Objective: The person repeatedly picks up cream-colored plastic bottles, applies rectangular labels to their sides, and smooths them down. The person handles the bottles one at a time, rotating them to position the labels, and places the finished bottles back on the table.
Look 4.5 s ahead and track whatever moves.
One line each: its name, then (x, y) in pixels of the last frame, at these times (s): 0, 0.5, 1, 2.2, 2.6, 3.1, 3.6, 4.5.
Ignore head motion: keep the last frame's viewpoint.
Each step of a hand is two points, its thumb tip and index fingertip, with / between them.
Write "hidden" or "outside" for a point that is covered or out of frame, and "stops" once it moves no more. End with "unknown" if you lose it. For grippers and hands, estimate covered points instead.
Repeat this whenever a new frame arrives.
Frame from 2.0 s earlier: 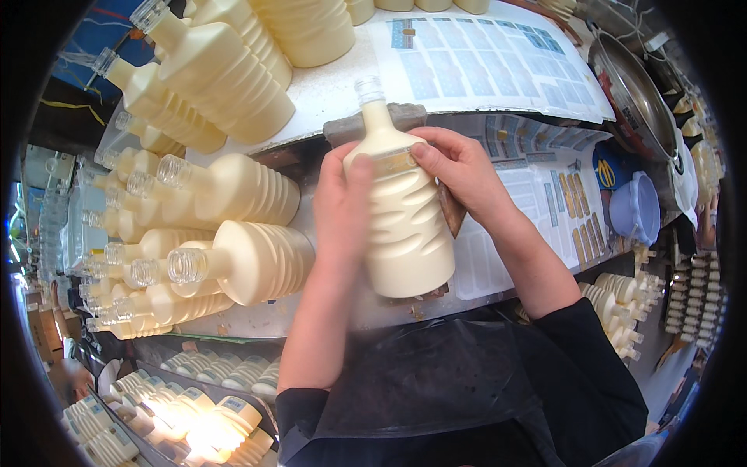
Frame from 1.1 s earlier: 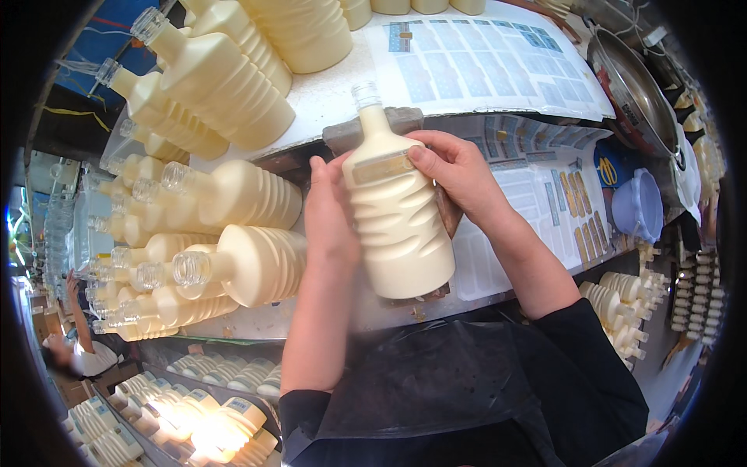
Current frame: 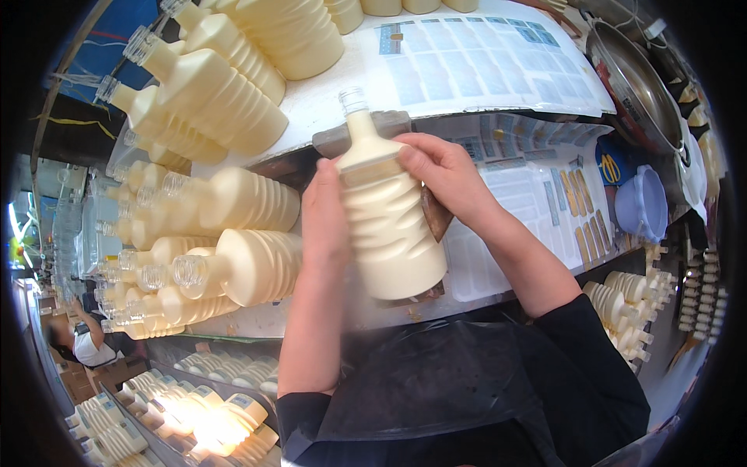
brown flat scraper: (435, 214) (439, 213) (431, 214) hidden hidden (322, 117) (417, 111) (324, 126)
left hand: (324, 158)/(350, 155) (327, 155)/(351, 155) (339, 154)/(353, 154) (391, 215)/(352, 182) (398, 213)/(361, 187) (413, 213)/(346, 182) (350, 168)/(365, 166) (320, 170)/(375, 154)
right hand: (400, 150)/(391, 146) (404, 147)/(385, 148) (395, 151)/(381, 149) (399, 201)/(383, 191) (366, 213)/(351, 201) (345, 125)/(341, 90) (424, 121)/(428, 91) (340, 143)/(333, 111)

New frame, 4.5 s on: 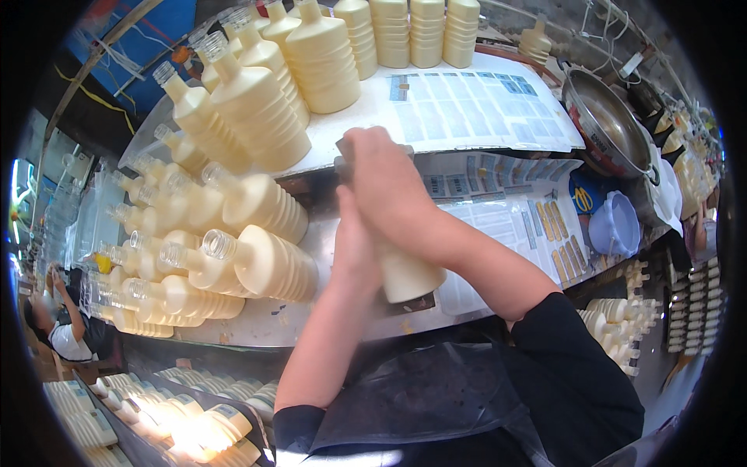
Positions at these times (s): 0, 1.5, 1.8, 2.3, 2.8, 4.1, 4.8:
cream ribbed bottle: (394, 233) (388, 233) (378, 233) (365, 235) (368, 233) (381, 229) (399, 222)
brown flat scraper: (347, 149) hidden (400, 148) (481, 206) hidden (447, 156) (491, 170)
left hand: (339, 185)/(382, 180) (329, 181)/(356, 168) (342, 187)/(374, 190) (326, 206)/(348, 202) (369, 262)/(332, 229) (382, 256)/(344, 227) (406, 234)/(370, 180)
right hand: (358, 165)/(356, 139) (332, 177)/(331, 160) (406, 164)/(411, 138) (475, 178)/(467, 179) (445, 155)/(443, 134) (435, 131)/(433, 132) (441, 155)/(436, 158)

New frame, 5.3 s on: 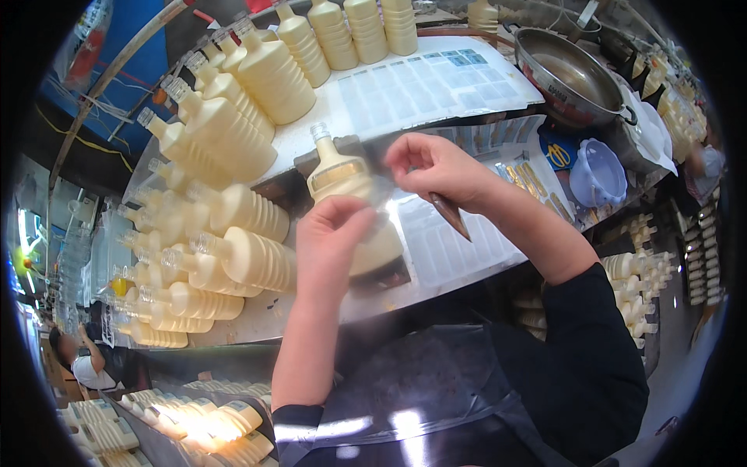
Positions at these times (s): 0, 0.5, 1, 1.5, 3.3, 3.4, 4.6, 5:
cream ribbed bottle: (350, 201) (350, 201) (350, 201) (350, 201) (347, 214) (348, 216) (352, 207) (352, 207)
brown flat scraper: (451, 216) (449, 248) (431, 255) (428, 257) (595, 99) (598, 100) (430, 280) (432, 272)
pale blue rectangular label with gold square: (381, 193) (375, 226) (371, 239) (360, 247) hidden hidden (371, 252) (371, 250)
left hand: (373, 212)/(367, 205) (359, 241)/(355, 236) (364, 250)/(359, 243) (331, 256)/(338, 250) (351, 268)/(317, 245) (350, 269)/(318, 247) (338, 251)/(329, 233) (338, 246)/(329, 234)
right hand: (390, 189)/(389, 176) (387, 228)/(373, 203) (379, 241)/(371, 231) (399, 228)/(381, 232) (581, 82)/(584, 87) (584, 88)/(588, 92) (391, 233)/(390, 236) (401, 226)/(399, 225)

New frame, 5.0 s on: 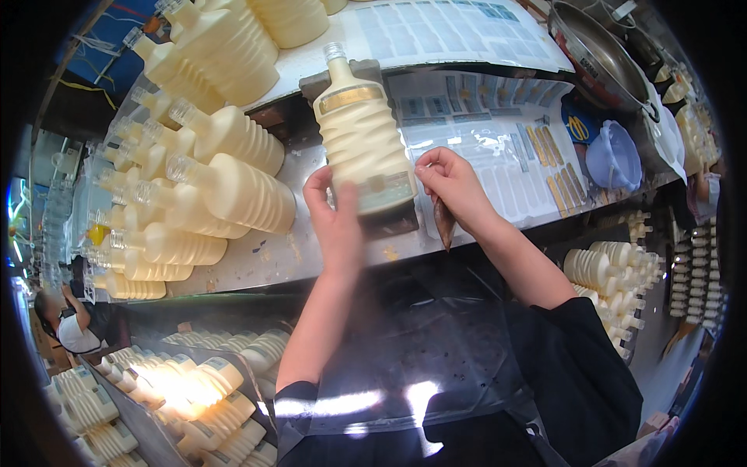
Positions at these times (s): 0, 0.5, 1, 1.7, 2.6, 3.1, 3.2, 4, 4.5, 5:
brown flat scraper: (444, 223) (440, 230) (443, 239) (443, 239) (443, 238) (443, 238) (443, 238) (411, 180) (436, 176) (433, 227)
left hand: (341, 182)/(331, 169) (345, 187)/(329, 172) (336, 191)/(331, 173) (350, 193)/(329, 175) (353, 194)/(331, 175) (354, 193)/(331, 174) (354, 193)/(331, 174) (350, 190)/(332, 172) (334, 195)/(330, 175) (348, 194)/(331, 175)
right hand: (415, 167)/(411, 167) (400, 173)/(393, 167) (400, 184)/(396, 166) (398, 186)/(395, 166) (399, 187)/(396, 165) (399, 186)/(396, 166) (399, 187)/(395, 166) (419, 173)/(415, 151) (443, 162)/(433, 151) (402, 181)/(394, 170)

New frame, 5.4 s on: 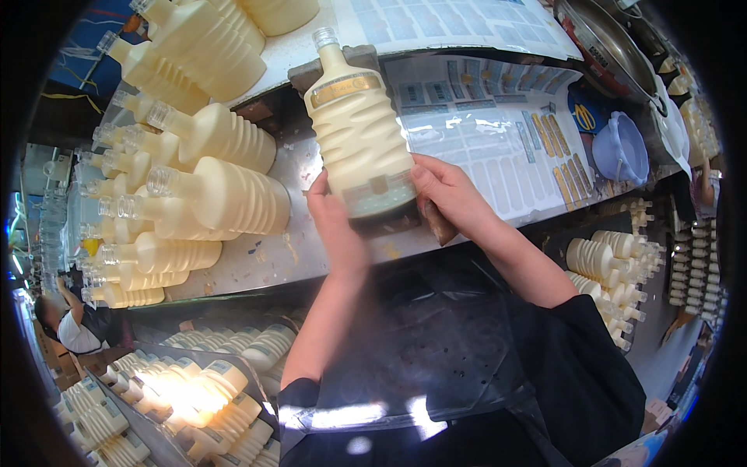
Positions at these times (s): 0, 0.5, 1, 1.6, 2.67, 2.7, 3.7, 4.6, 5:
brown flat scraper: (437, 222) (436, 218) (450, 214) (463, 212) (455, 244) (454, 242) (432, 226) (434, 226) (439, 218)
pale blue rectangular label with gold square: (379, 193) (380, 190) (378, 189) (394, 181) (366, 194) (368, 193) (374, 192) stops
left hand: (333, 190)/(326, 169) (334, 187)/(330, 168) (342, 199)/(325, 170) (393, 204)/(340, 167) (358, 211)/(324, 175) (357, 211)/(323, 176) (340, 186)/(331, 162) (358, 181)/(326, 156) (328, 181)/(323, 156)
right hand: (406, 174)/(396, 164) (409, 169)/(394, 163) (427, 165)/(407, 163) (436, 158)/(416, 169) (431, 200)/(403, 178) (431, 198)/(404, 177) (389, 191)/(397, 172) (389, 189)/(397, 177) (398, 172)/(395, 170)

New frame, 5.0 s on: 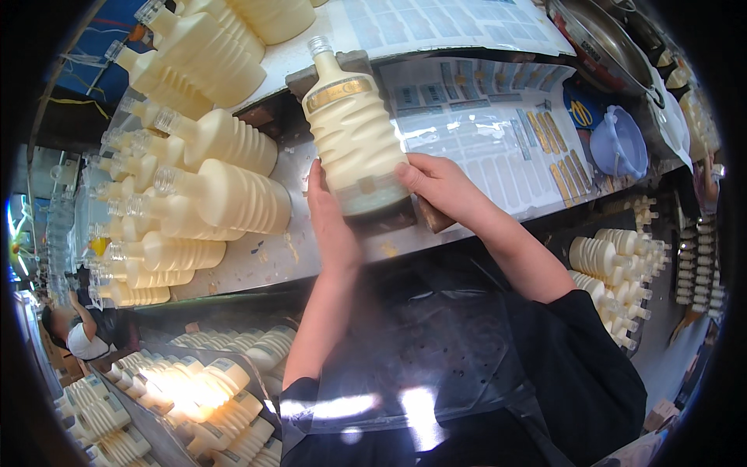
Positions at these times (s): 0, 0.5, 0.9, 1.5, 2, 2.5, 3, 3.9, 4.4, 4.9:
brown flat scraper: (434, 216) (432, 218) (436, 217) (429, 221) (425, 226) (424, 226) (435, 216) (442, 252) (431, 221) (430, 216)
left hand: (325, 182)/(321, 158) (330, 188)/(321, 165) (320, 188)/(324, 165) (332, 196)/(324, 171) (335, 196)/(323, 170) (374, 187)/(318, 165) (371, 188)/(316, 165) (374, 210)/(324, 176) (338, 191)/(324, 167) (338, 190)/(320, 168)
right hand: (392, 172)/(390, 170) (397, 168)/(391, 175) (403, 168)/(393, 176) (404, 170)/(388, 167) (398, 172)/(387, 167) (392, 175)/(388, 169) (407, 171)/(388, 168) (421, 206)/(410, 166) (398, 176)/(388, 164) (410, 165)/(400, 159)

